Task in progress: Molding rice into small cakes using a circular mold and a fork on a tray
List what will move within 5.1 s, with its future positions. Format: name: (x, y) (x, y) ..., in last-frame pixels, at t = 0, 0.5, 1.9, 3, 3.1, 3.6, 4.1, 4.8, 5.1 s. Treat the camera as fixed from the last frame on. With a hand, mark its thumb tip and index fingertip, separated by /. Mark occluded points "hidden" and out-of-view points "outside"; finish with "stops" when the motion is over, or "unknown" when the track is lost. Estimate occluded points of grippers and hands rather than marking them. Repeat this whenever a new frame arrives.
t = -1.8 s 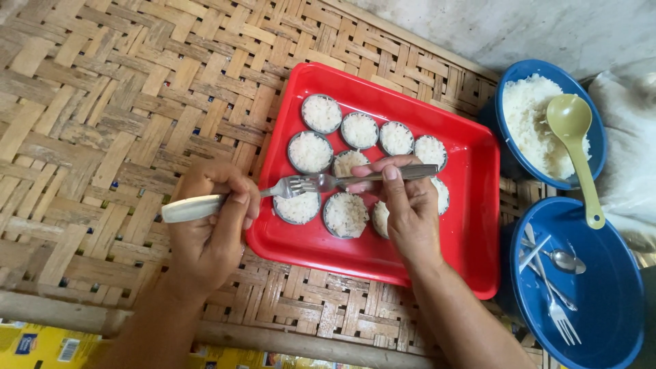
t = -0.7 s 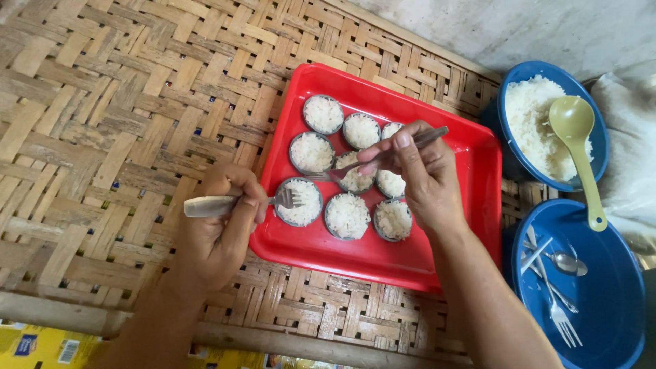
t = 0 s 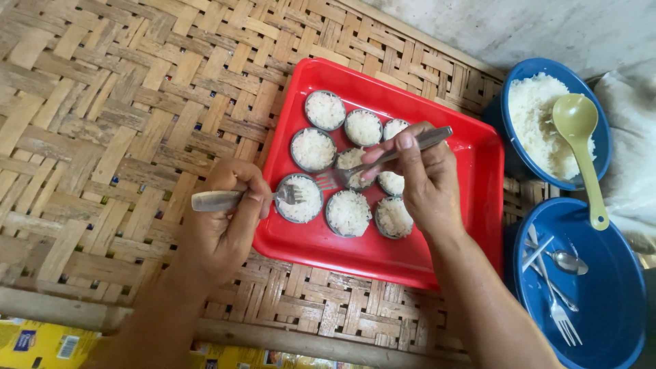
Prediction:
metal fork with wide rounded handle: (248, 198) (246, 198) (249, 208) (232, 203) (232, 201) (219, 196) (235, 205) stops
metal fork with long narrow handle: (383, 158) (386, 179) (371, 218) (378, 200) (380, 202) (369, 202) (354, 203) (374, 187) (364, 188)
left hand: (254, 185)/(263, 192) (255, 185)/(264, 192) (263, 198)/(271, 207) (244, 200)/(245, 193) (241, 199)/(246, 194) (230, 193)/(228, 185) (240, 203)/(247, 201) (242, 204)/(251, 203) (240, 192)/(248, 201)
right hand: (407, 135)/(390, 143) (407, 159)/(391, 167) (359, 212)/(362, 221) (397, 194)/(387, 193) (404, 195)/(391, 195) (395, 194)/(382, 192) (369, 198)/(358, 193) (395, 184)/(385, 179) (387, 178)/(371, 179)

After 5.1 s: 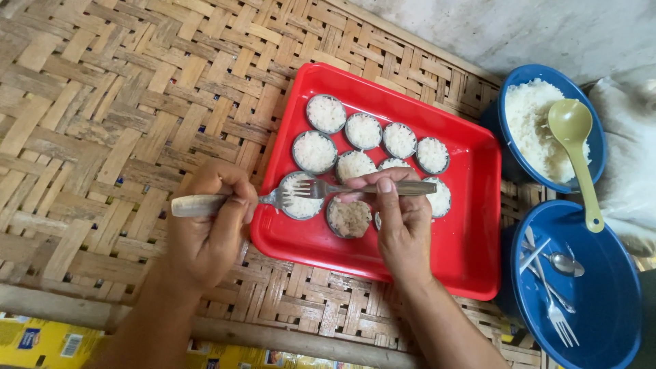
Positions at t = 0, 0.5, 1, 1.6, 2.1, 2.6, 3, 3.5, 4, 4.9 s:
metal fork with wide rounded handle: (234, 202) (243, 205) (291, 214) (293, 217) (310, 212) (320, 212) (326, 211) (321, 211) (324, 215) (323, 216)
metal fork with long narrow handle: (364, 189) (413, 200) (423, 222) (421, 229) (429, 196) (428, 200) (444, 203) (445, 210) (443, 210) (433, 215)
left hand: (243, 191)/(251, 200) (259, 192)/(267, 201) (302, 210)/(310, 219) (301, 213)/(309, 221) (321, 214)/(329, 210) (331, 207)/(340, 217) (335, 206)/(343, 218) (332, 205)/(342, 213) (334, 212)/(344, 219) (333, 212)/(340, 222)
right hand: (387, 179)/(371, 179) (447, 191)/(433, 190) (450, 210)/(436, 211) (436, 221)/(423, 222) (444, 190)/(434, 188) (441, 190)/(427, 194) (461, 195)/(445, 195) (463, 198)/(448, 198) (462, 198)/(446, 197) (444, 201)/(431, 203)

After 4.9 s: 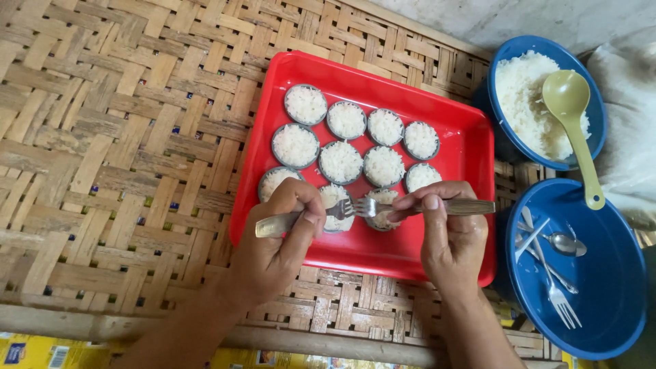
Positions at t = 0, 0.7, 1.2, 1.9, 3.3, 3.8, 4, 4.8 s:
metal fork with wide rounded handle: (303, 217) (297, 219) (298, 218) (284, 218) (273, 215) (278, 212) (285, 213) (332, 221)
metal fork with long narrow handle: (422, 207) (414, 228) (408, 236) (426, 225) (424, 219) (445, 210) (441, 213) (461, 216)
left hand: (314, 212)/(322, 222) (304, 223)/(314, 218) (309, 223)/(317, 219) (293, 220)/(302, 222) (278, 219)/(291, 216) (288, 214)/(294, 214) (295, 219)/(303, 219) (339, 227)/(352, 224)
right hand: (433, 193)/(420, 195) (413, 224)/(414, 225) (407, 238)/(408, 236) (445, 222)/(439, 213) (446, 212)/(442, 205) (467, 205)/(467, 199) (462, 207)/(458, 201) (477, 208)/(475, 205)

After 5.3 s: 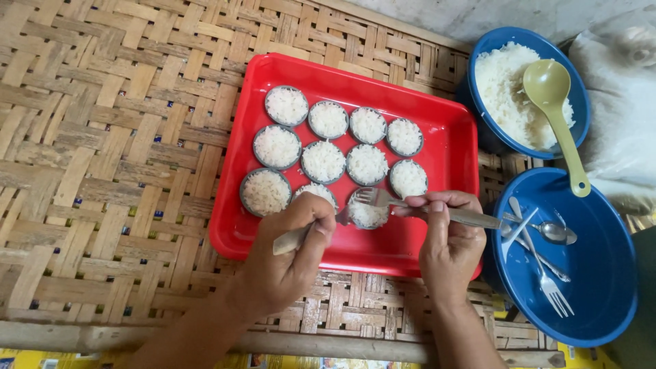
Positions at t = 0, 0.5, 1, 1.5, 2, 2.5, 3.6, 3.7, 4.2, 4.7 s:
metal fork with wide rounded handle: (312, 230) (315, 227) (298, 214) (308, 181) (341, 146) (358, 143) (355, 150) (352, 147) (348, 144) (348, 142)
metal fork with long narrow handle: (426, 208) (454, 206) (567, 250) (604, 279) (525, 217) (455, 176) (438, 190) (427, 199) (422, 195) (420, 196)
left hand: (325, 231)/(331, 233) (328, 231)/(337, 230) (312, 211)/(320, 211) (323, 178)/(331, 178) (353, 144)/(363, 145) (371, 138)/(377, 147) (368, 146)/(375, 157) (365, 142)/(373, 150) (361, 137)/(369, 147) (361, 136)/(368, 147)
right hand: (437, 202)/(435, 198) (470, 199)/(469, 193) (575, 241)/(562, 238) (618, 263)/(614, 256) (536, 213)/(530, 200) (469, 166)/(451, 162) (432, 180)/(416, 180) (420, 192)/(407, 191) (416, 192)/(402, 187) (415, 189)/(399, 186)

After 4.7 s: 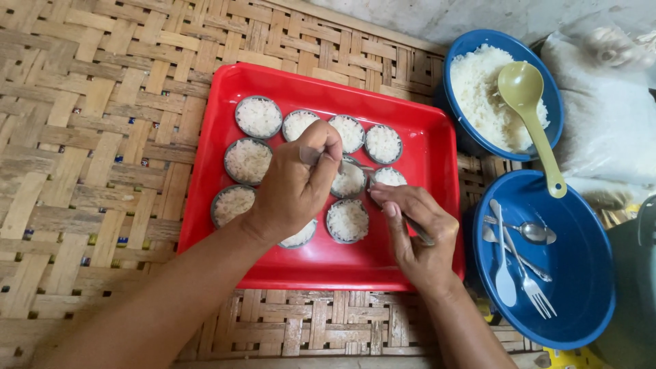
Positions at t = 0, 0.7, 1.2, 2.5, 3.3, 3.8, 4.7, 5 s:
metal fork with wide rounded handle: (318, 156) (305, 151) (305, 152) (303, 154) (271, 157) (276, 161) (351, 121) (367, 115)
metal fork with long narrow handle: (396, 206) (409, 179) (406, 183) (420, 192) (379, 187) (379, 186) (480, 153) (469, 141)
left hand: (330, 149)/(338, 160) (316, 141)/(322, 154) (318, 144)/(326, 156) (317, 146)/(325, 159) (284, 151)/(291, 165) (286, 150)/(294, 164) (366, 110)/(374, 126) (377, 115)/(386, 122)
right hand: (390, 199)/(374, 197) (418, 178)/(405, 176) (419, 180)/(409, 176) (436, 186)/(438, 183) (384, 180)/(384, 178) (388, 180)/(387, 178) (494, 145)/(492, 142) (483, 131)/(477, 129)

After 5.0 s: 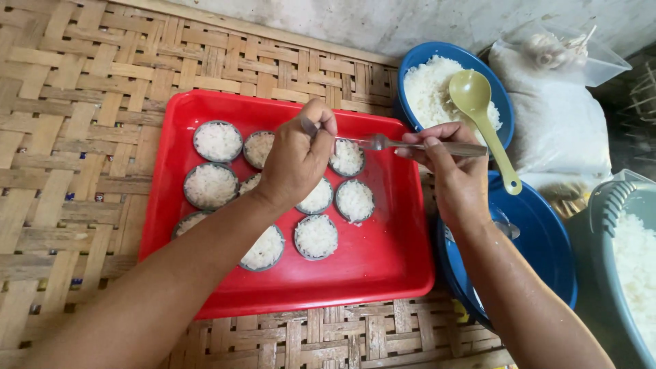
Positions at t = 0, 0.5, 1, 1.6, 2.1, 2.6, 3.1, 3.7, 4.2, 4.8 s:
metal fork with wide rounded handle: (316, 131) (309, 127) (305, 126) (298, 125) (302, 129) (309, 135) (304, 133) (315, 140) (317, 144) (313, 137)
metal fork with long narrow handle: (420, 147) (402, 158) (406, 160) (408, 159) (401, 157) (403, 155) (391, 158) (404, 154) (399, 154) (416, 157)
left hand: (326, 130)/(334, 137) (320, 128)/(328, 131) (317, 124)/(325, 130) (312, 122)/(318, 129) (317, 129)/(322, 136) (321, 134)/(327, 142) (317, 126)/(324, 138) (324, 135)/(334, 144) (327, 138)/(337, 148) (323, 132)/(332, 139)
right hand: (431, 136)/(426, 135) (408, 147)/(406, 146) (412, 148)/(411, 146) (416, 149)/(416, 144) (406, 149)/(404, 146) (411, 146)/(411, 144) (384, 156)/(378, 163) (406, 143)/(394, 155) (394, 146)/(384, 156) (427, 146)/(420, 143)

